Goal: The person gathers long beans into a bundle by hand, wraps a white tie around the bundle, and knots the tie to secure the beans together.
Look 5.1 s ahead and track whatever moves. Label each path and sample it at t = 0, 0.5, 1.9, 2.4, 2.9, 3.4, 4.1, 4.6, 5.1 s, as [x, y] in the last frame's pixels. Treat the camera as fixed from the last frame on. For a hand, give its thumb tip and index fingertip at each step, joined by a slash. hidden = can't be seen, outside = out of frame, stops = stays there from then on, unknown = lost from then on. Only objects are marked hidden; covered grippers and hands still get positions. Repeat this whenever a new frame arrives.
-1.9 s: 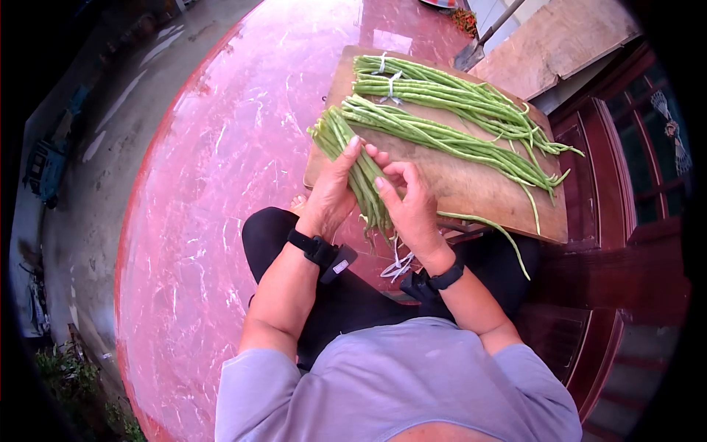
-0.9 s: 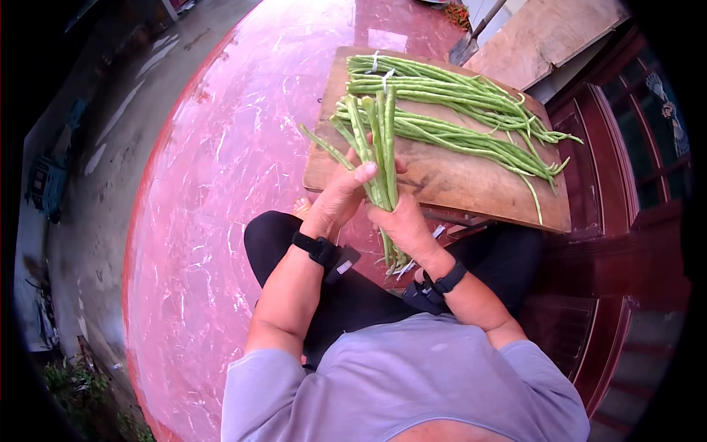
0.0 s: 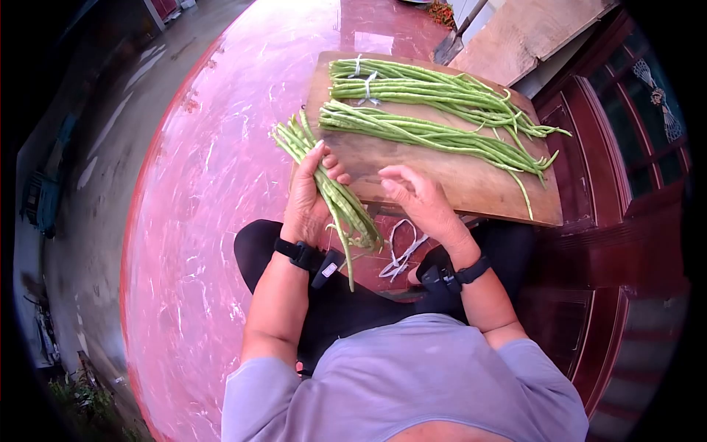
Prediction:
large bundle of long beans: [335, 196] [344, 188] [320, 190] [318, 194] [325, 158] [335, 173] [356, 212] [364, 213] [372, 217]
wide white tie strip: [402, 261] [402, 261] [402, 261] [402, 261] [402, 261] [387, 179] [539, 266] [538, 272] [539, 325]
thin white tie strip: [398, 232] [398, 232] [398, 232] [398, 232] hidden hidden [491, 242] [493, 242] [502, 252]
left hand: [319, 145]/[328, 147] [324, 146]/[332, 147] [278, 138]/[283, 142] [292, 136]/[302, 141] [313, 129]/[328, 135] [332, 130]/[341, 137] [358, 153]/[367, 158] [372, 163]/[379, 168] [388, 179]/[392, 182]
right hand: [383, 191]/[385, 176] [398, 139]/[401, 132] [392, 273]/[395, 263] [415, 256]/[414, 252] [401, 267]/[397, 265] [393, 263]/[394, 264] [550, 294]/[552, 288] [540, 286]/[537, 284] [560, 281]/[553, 283]

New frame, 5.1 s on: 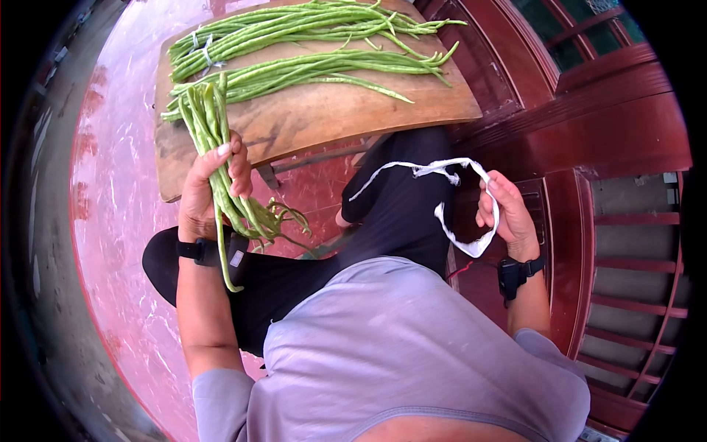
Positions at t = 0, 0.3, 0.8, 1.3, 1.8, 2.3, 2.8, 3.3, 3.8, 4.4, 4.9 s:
large bundle of long beans: [226, 193] [239, 193] [256, 196] [255, 188] [249, 165] [260, 163] [281, 48] [289, 111] [278, 111] [279, 114] [258, 116]
wide white tie strip: [486, 238] [487, 196] [286, 153] [263, 131] [269, 97] [278, 57] [291, 13] [288, 93] [260, 80] [242, 165] [237, 155]
thin white tie strip: [411, 167] [427, 172] stops
left hand: [223, 145]/[235, 145] [248, 152]/[255, 151] [274, 163]/[279, 160] [197, 106]/[205, 122] [160, 73]/[180, 81] [147, 92]/[164, 100] [150, 82]/[167, 62] [232, 97]/[231, 91] [234, 90]/[239, 90] [241, 97]/[238, 94] [240, 98]/[239, 87]
right hand: [496, 180]/[488, 185] [480, 163]/[468, 171] [292, 149]/[288, 160] [314, 257]/[260, 228] [318, 217]/[246, 228] [307, 216]/[272, 219] [383, 30]/outside [329, 95]/[316, 71] [277, 72]/[277, 70] [240, 177]/[235, 158] [184, 72]/[185, 62]

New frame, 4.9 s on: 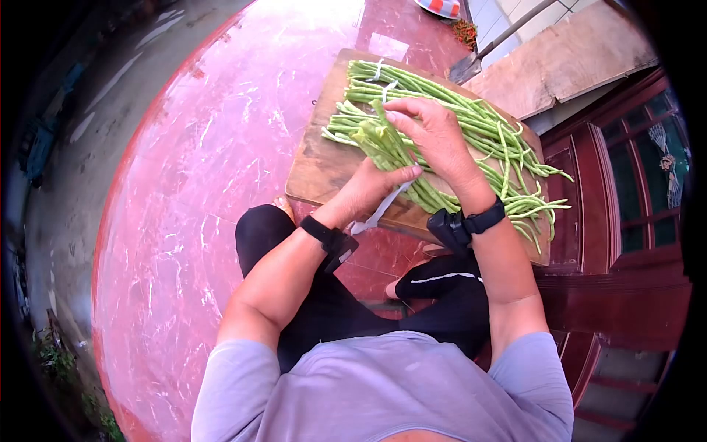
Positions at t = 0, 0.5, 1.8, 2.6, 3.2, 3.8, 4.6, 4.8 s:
large bundle of long beans: [425, 193] [426, 197] [438, 207] [436, 204] [423, 198] [426, 197] [411, 193] [406, 200]
wide white tie strip: [384, 207] [399, 211] [403, 192] [407, 184] [409, 178] [413, 132] [399, 153] [398, 152]
left hand: [421, 170]/[417, 155] [416, 167]/[412, 157] [418, 181]/[414, 164] [418, 188]/[411, 155] [401, 186]/[390, 151] [405, 182]/[385, 126] [361, 147]/[333, 135] [381, 161]/[372, 131]
right hand: [395, 116]/[394, 105] [387, 129]/[385, 123] [365, 194]/[355, 185] [422, 131]/[407, 145] [384, 133]/[363, 137] [402, 141]/[388, 141] [416, 144]/[416, 136] [415, 146]/[417, 137]

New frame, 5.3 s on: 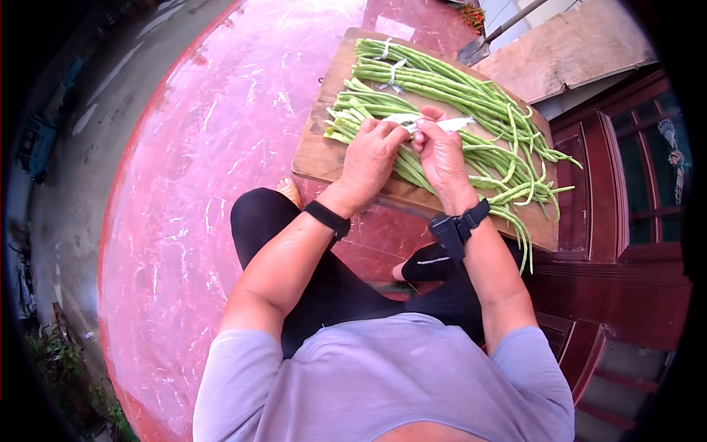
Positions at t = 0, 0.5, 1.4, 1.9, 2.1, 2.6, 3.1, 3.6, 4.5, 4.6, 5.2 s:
large bundle of long beans: [414, 170] [414, 170] [414, 170] [414, 170] [414, 170] [414, 170] [414, 170] [414, 170] [414, 170] [414, 170] [434, 155]
wide white tie strip: [413, 123] [402, 124] [397, 127] [394, 120] [382, 146] [389, 147] [389, 144] [391, 142] [400, 141] [400, 140] [395, 131]
left hand: [395, 146]/[403, 140] [394, 138]/[390, 129] [393, 135]/[390, 127] [393, 136]/[391, 127] [396, 135]/[399, 129] [391, 140]/[394, 125] [383, 129]/[387, 105] [384, 135]/[392, 115] [370, 137]/[371, 125] [368, 136]/[368, 127] [399, 178]/[400, 180]
right hand: [420, 122]/[423, 111] [405, 122]/[401, 118] [399, 137]/[401, 124] [409, 123]/[403, 121] [402, 155]/[401, 150] [400, 140]/[399, 126] [395, 133]/[397, 125] [400, 132]/[404, 128] [419, 129]/[422, 124] [419, 128]/[423, 118] [425, 168]/[430, 138]

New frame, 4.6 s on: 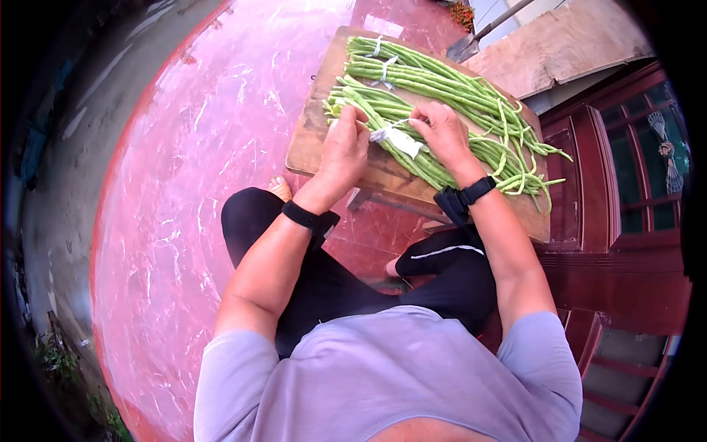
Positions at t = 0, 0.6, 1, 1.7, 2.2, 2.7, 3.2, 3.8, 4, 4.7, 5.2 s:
large bundle of long beans: [429, 166] [424, 150] [434, 152] [439, 146] [452, 100] [449, 112] stops
wide white tie strip: [393, 135] [388, 126] [412, 131] [403, 113] [405, 74] [392, 85] stops
thin white tie strip: [451, 248] [451, 248] [451, 248] [451, 248] [451, 248] [451, 248] [553, 160] [443, 269] [457, 278] [447, 271] [447, 271]
small handful of long beans: hidden hidden hidden hidden hidden hidden [468, 145] [468, 145] [468, 145] [468, 145] [427, 155]
left hand: [362, 131]/[362, 122] [393, 172]/[395, 174] [402, 125]/[413, 114] [388, 101]/[400, 104] [387, 79]/[396, 83] [410, 103]/[411, 96] [401, 113]/[411, 111] [452, 217]/[462, 221] [430, 250]/[433, 253] [390, 137]/[401, 149] [372, 138]/[383, 146]
right hand: [411, 123]/[415, 113] [419, 162]/[423, 132] [451, 150]/[435, 145] [481, 178]/[486, 158] [499, 136]/[490, 104] [489, 126]/[470, 106] [534, 172]/[542, 167] [453, 286]/[448, 278] [487, 302]/[487, 306] [435, 160]/[434, 140] [416, 161]/[423, 149]

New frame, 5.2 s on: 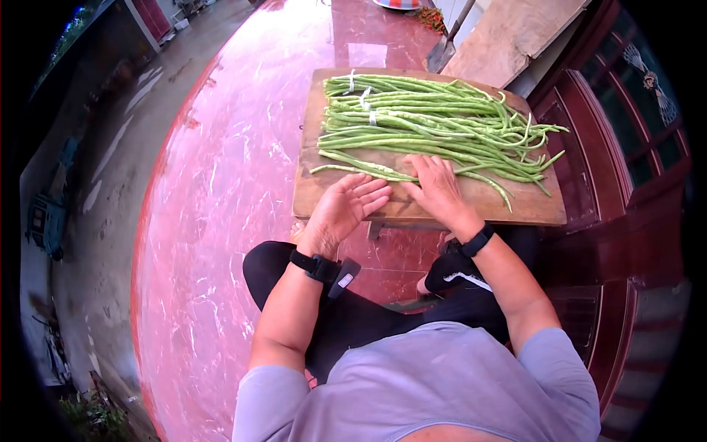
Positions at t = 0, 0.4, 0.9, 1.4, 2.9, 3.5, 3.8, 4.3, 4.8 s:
small handful of long beans: [407, 178] [393, 190] [375, 175] [360, 181] [351, 189] [347, 183] [357, 187] [352, 181] [374, 197]
left hand: [360, 173]/[375, 177] [354, 168]/[368, 171] [313, 158]/[337, 144] [326, 155]/[335, 138] [329, 155]/[343, 140] [323, 154]/[333, 151] [324, 152]/[334, 145] [333, 154]/[342, 157] [333, 159]/[352, 152]
right hand: [408, 183]/[411, 170] [408, 197]/[411, 187] [415, 185]/[413, 176] [407, 191]/[406, 184] [374, 170]/[371, 174] [367, 181]/[364, 170] [376, 170]/[373, 175] [366, 187]/[366, 174] [397, 151]/[394, 138]

